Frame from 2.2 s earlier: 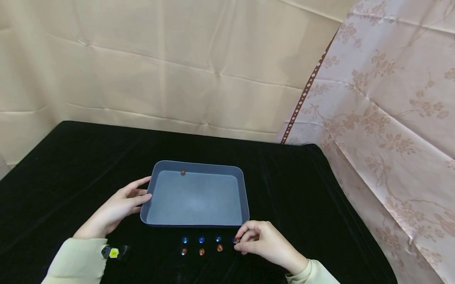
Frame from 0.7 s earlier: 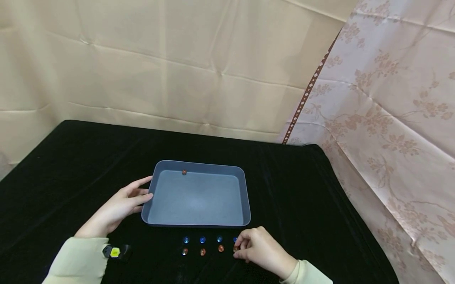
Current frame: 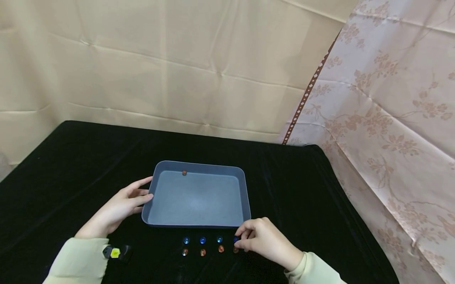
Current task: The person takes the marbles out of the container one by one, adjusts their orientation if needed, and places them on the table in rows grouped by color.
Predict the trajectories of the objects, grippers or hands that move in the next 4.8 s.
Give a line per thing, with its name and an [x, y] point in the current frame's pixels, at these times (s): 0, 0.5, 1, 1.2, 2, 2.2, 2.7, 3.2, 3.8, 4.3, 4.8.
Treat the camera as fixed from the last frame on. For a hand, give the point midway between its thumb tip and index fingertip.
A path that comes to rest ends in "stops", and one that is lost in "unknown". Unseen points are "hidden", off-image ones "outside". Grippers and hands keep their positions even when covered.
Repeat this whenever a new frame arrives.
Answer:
right hand: [236, 242] [232, 229] [219, 215] [214, 210] [199, 188] [199, 185] [195, 180] [192, 177] [189, 172] [187, 171] [184, 171]

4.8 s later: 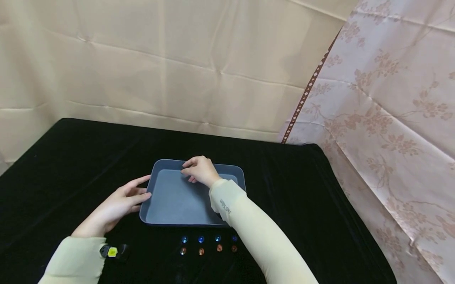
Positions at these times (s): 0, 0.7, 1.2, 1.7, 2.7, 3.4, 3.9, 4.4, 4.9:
amber glass marble: [182, 173] [182, 174] [182, 175] [184, 175] [182, 172] [188, 164] [195, 167] [201, 175] [215, 185]
right hand: [183, 170] [180, 173] [182, 175] [183, 177] [182, 174] [186, 166] [193, 169] [199, 178] [213, 187]

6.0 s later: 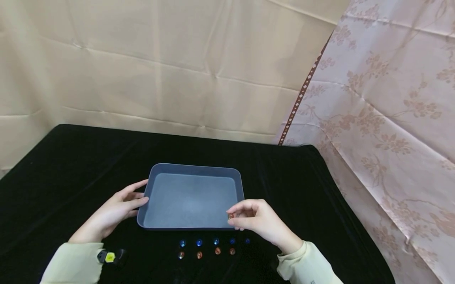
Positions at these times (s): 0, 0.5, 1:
amber glass marble: [231, 216] [238, 227] [246, 236]
right hand: [230, 217] [237, 228] [244, 239]

